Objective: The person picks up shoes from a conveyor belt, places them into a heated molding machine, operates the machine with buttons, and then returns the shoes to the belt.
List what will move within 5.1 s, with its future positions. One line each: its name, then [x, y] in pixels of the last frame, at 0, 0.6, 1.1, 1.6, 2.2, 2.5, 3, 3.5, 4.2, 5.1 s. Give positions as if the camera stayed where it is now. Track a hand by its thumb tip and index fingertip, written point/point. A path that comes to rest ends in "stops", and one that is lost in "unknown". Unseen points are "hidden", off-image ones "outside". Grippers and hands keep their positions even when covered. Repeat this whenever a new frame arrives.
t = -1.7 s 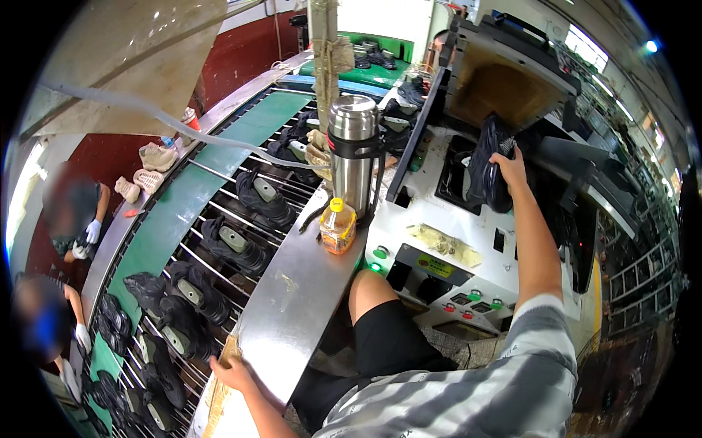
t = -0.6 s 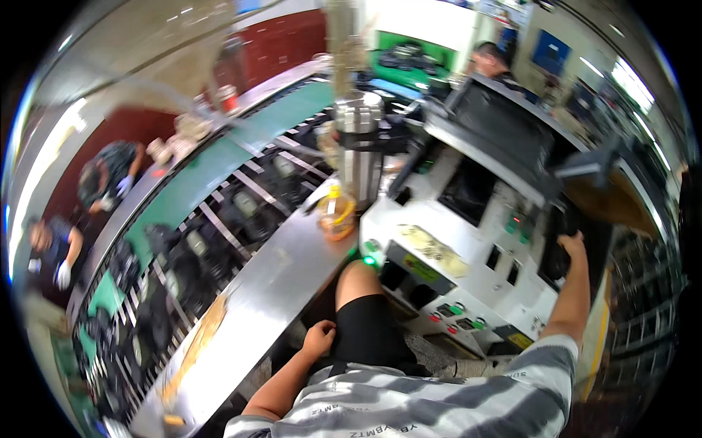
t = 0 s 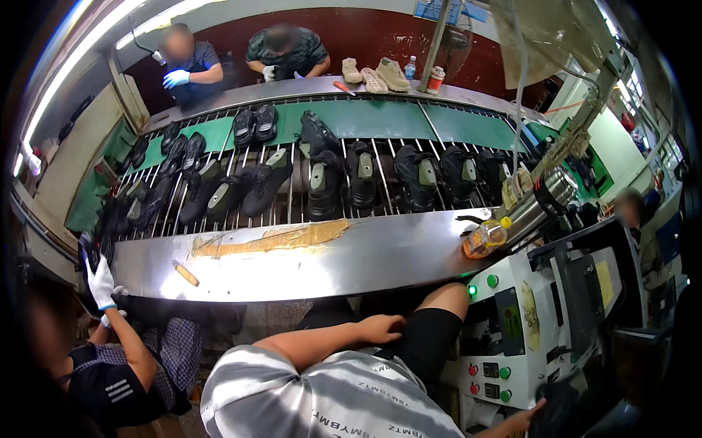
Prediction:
black sneaker on green last: [556, 405] [264, 239] [257, 258] [258, 252] [256, 244] stops
black sneaker on green last: [318, 135] [318, 135] [320, 138] [315, 123] [460, 302] [453, 359] [455, 350] [561, 395] [588, 391] [587, 385]
black sneaker on green last: [324, 185] [324, 185] [324, 185] [324, 185] [332, 178] [333, 181] [338, 176] [367, 180] stops
left hand: [400, 337]/[404, 323] [265, 274]/[247, 261] [263, 307]/[233, 291] [265, 294]/[237, 280] [336, 189]/[333, 177] [330, 174]/[335, 168] [337, 175]/[338, 170] [403, 277]/[404, 279] [433, 327]/[433, 329] [421, 261]/[423, 266]
right hand: [537, 399]/[546, 405] [315, 249]/[311, 234] [321, 128]/[334, 130] [318, 109]/[319, 117] [486, 337]/[477, 307] [461, 391]/[466, 369] [462, 362]/[456, 349] [540, 413]/[570, 408] [589, 385]/[598, 393] [482, 396]/[478, 405]

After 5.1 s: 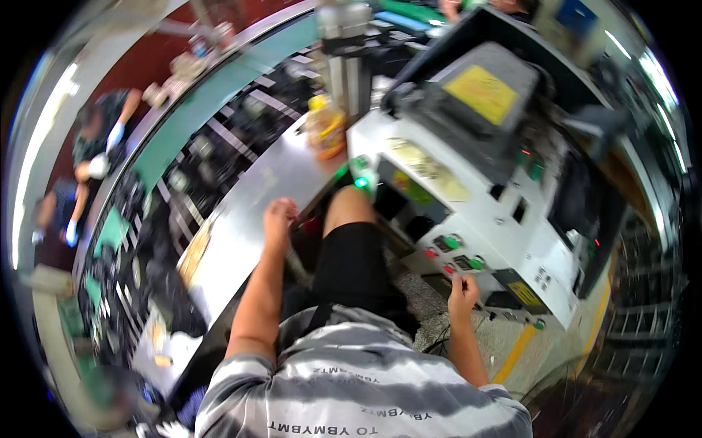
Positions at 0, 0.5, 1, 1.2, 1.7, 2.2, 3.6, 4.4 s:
black sneaker on green last: hidden hidden [462, 105] [462, 105] [478, 90] [479, 101] [495, 90] [420, 131]
left hand: [284, 201]/[291, 204] [211, 275]/[214, 275] [322, 248]/[331, 251] [311, 267]/[313, 267] [291, 266]/[294, 263] [279, 274]/[288, 270] [291, 261]/[287, 258] [301, 257]/[298, 235]
right hand: [457, 277]/[460, 288] [422, 193]/[426, 195] [445, 186]/[450, 189] [446, 190]/[450, 192] [467, 102]/[488, 86] [473, 91]/[510, 93] [478, 93]/[517, 101] [386, 161]/[394, 148]

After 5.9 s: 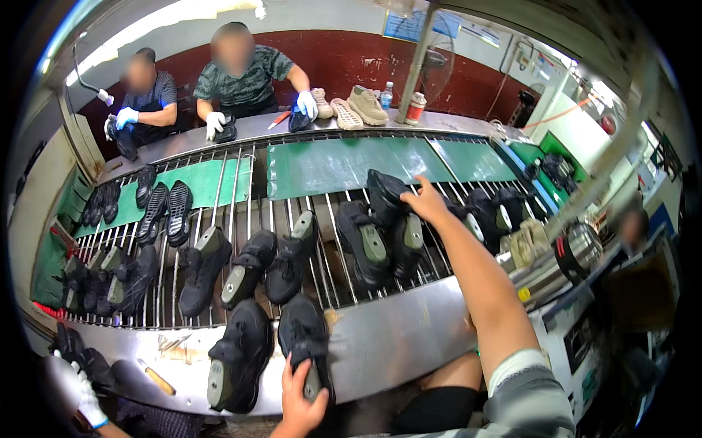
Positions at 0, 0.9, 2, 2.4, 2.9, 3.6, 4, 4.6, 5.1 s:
black sneaker on green last: [305, 342] [323, 358] [376, 372] [376, 372] [355, 365] [350, 255] [359, 252] stops
black sneaker on green last: [240, 356] [240, 356] [240, 356] [240, 356] [240, 356] [240, 356] [261, 344] [285, 300] [292, 253]
black sneaker on green last: [391, 197] [484, 230] [586, 340] [583, 337] [583, 337] hidden hidden hidden hidden
left hand: [324, 392]/[307, 365] [316, 383]/[298, 356] [382, 364]/[384, 360] [488, 353]/[489, 351] [368, 395]/[361, 388] [360, 267]/[336, 249] [282, 370]/[261, 367] [289, 318]/[264, 306] [280, 251]/[262, 256]
right hand: [401, 199]/[417, 181] [460, 254]/[499, 198] [593, 324]/[602, 330] [538, 409]/[545, 403] [459, 391]/[460, 393] [460, 364]/[460, 365] [460, 364]/[461, 364] [557, 403]/[558, 401] [597, 413]/[607, 417]

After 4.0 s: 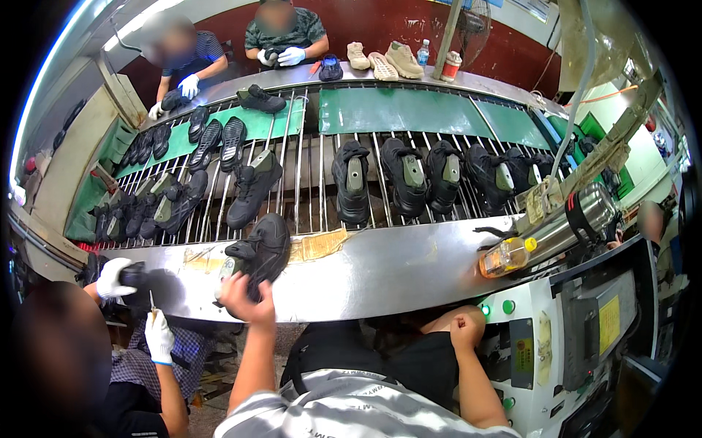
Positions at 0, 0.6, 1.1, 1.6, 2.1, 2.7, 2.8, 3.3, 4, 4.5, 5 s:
black sneaker on green last: [257, 261] [287, 224] [300, 184] [313, 182] [317, 181] [315, 173] [313, 175] [309, 188] stops
black sneaker on green last: hidden hidden [583, 419] [583, 419] [587, 420] [592, 421] [594, 413] [516, 343] [264, 274] [300, 269] [290, 269]
left hand: [266, 281]/[244, 271] [284, 236]/[264, 225] [286, 178]/[270, 183] [306, 196]/[291, 198] [319, 199]/[301, 201] [319, 196]/[300, 192] [326, 201]/[308, 197] [340, 241]/[316, 209] [289, 334]/[248, 312] [324, 315]/[288, 288] [317, 323]/[284, 295]
right hand: [456, 318]/[456, 319] [547, 388]/[550, 386] [588, 419]/[596, 428] [588, 423]/[590, 435] [575, 429]/outside [573, 433]/outside [573, 431]/[581, 432] [501, 347]/[494, 330] [313, 327]/[314, 306] [339, 321]/[349, 290] [317, 317]/[327, 284]

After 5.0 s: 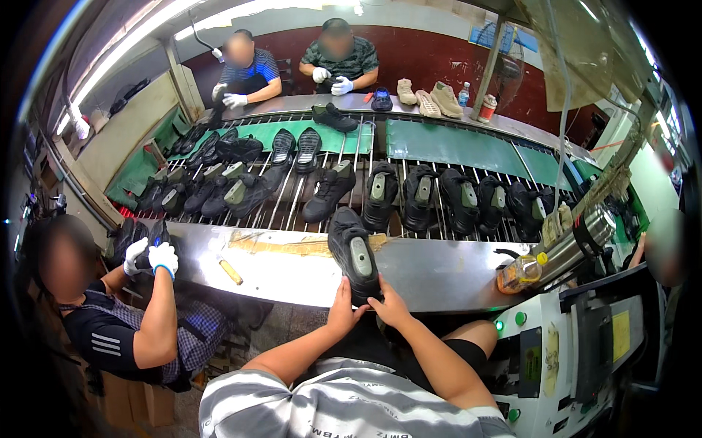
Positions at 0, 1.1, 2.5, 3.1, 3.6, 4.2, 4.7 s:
black sneaker on green last: [354, 255] [339, 245] stops
black sneaker on green last: hidden [598, 340] [462, 295] [273, 276] [271, 267] [274, 263] [279, 237]
black sneaker on green last: hidden hidden [273, 211] [273, 211] [273, 211] [280, 204] [214, 254]
left hand: [366, 307]/[344, 277] [345, 277]/[323, 247] [356, 334]/[348, 285] [279, 323]/[263, 297] [233, 217]/[237, 217] [271, 196]/[272, 194] [190, 276]/[210, 266]
right hand: [368, 300]/[381, 274] [598, 325]/[613, 328] [431, 329]/[439, 304] [273, 335]/[282, 299] [253, 319]/[248, 299] [242, 311]/[243, 300] [258, 282]/[258, 269]

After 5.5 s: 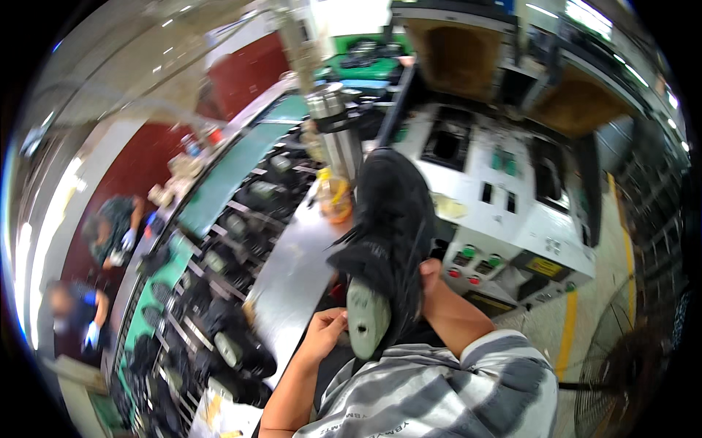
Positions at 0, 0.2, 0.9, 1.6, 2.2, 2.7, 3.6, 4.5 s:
black sneaker on green last: [386, 250] [518, 202] [553, 161] [549, 156] hidden hidden hidden hidden
left hand: [342, 316]/[353, 324] [400, 304]/[399, 318] [412, 295]/[409, 307] [493, 269]/[496, 271] outside outside outside [319, 324]/[302, 341]
right hand: [419, 269]/[379, 249] [519, 228]/[521, 209] [545, 158]/[558, 151] [548, 285]/[546, 289] [361, 233]/[369, 236] [377, 266]/[384, 267] [374, 275]/[381, 275] [376, 276]/[382, 275]

